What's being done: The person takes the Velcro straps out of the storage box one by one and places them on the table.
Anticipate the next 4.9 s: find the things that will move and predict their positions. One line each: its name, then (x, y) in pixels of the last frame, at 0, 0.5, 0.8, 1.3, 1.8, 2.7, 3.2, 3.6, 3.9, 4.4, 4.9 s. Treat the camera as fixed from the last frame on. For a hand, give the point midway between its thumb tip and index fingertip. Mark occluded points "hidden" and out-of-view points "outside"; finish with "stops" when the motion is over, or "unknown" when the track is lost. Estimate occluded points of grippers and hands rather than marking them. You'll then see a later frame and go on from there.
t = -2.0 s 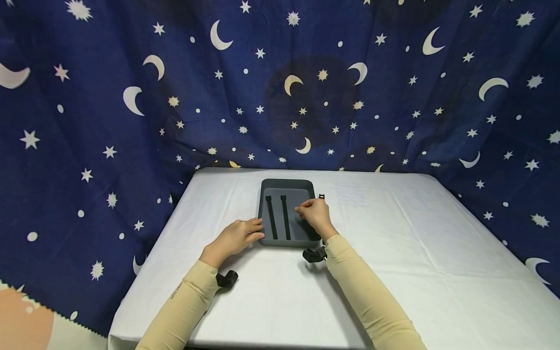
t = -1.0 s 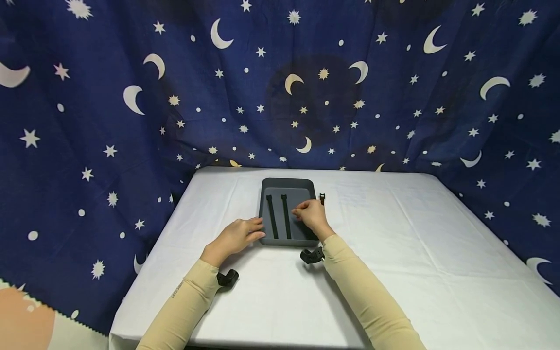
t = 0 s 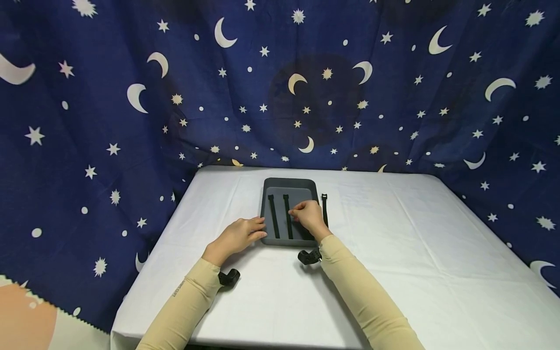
right hand: (299, 213) (298, 215) (297, 214) (294, 214) (291, 215) (288, 218) (286, 220) (285, 220) (284, 219) (282, 222) (280, 223)

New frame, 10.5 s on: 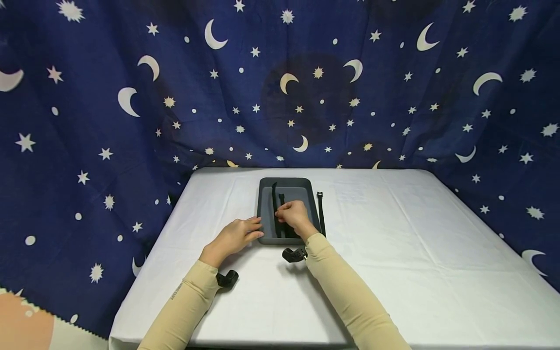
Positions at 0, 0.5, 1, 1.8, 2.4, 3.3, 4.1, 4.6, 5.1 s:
black Velcro strap: (276, 210) (277, 209) (279, 209) (289, 207) (295, 207) (299, 207) (307, 207) (311, 207) (315, 206)
right hand: (285, 213) (288, 213) (290, 211) (299, 208) (305, 209) (310, 208) (318, 206) (321, 207) (327, 208)

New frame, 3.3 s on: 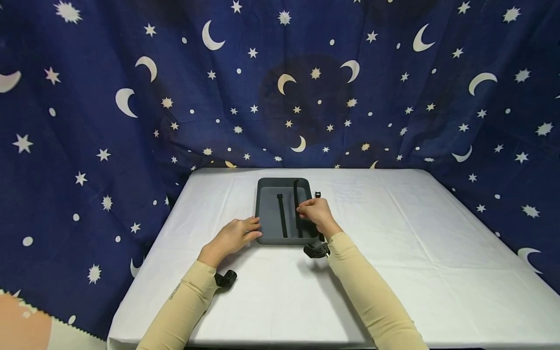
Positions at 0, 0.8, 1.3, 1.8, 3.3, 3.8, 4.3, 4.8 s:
black Velcro strap: (297, 207) (305, 207) (309, 207) (313, 206) (320, 209) (324, 210) (327, 212) (327, 214)
right hand: (308, 208) (316, 206) (319, 206) (325, 207) (330, 213) (335, 215) (338, 216) (339, 218)

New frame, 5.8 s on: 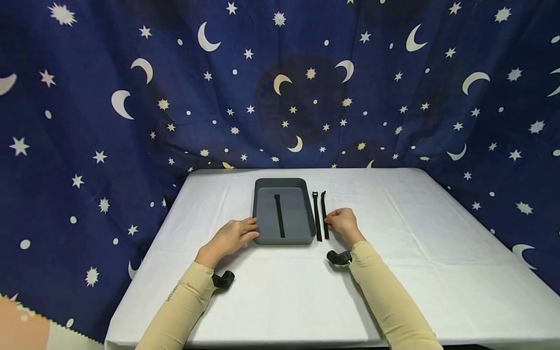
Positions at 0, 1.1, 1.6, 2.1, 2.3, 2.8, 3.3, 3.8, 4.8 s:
right hand: (336, 220) (338, 221) (339, 221) (337, 220) (337, 220) (335, 214) (330, 206) (324, 201) (304, 200)

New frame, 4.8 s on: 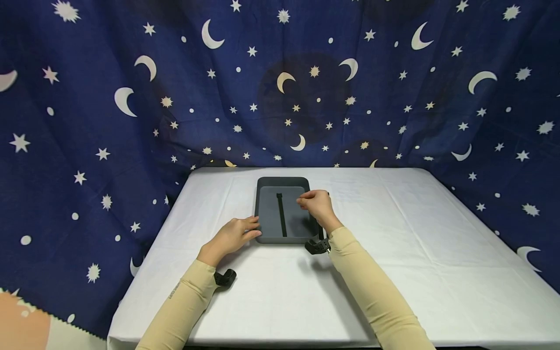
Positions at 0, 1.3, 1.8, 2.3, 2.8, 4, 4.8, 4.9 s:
right hand: (307, 199) (303, 203) (301, 204) (299, 205) (297, 207) (292, 212) stops

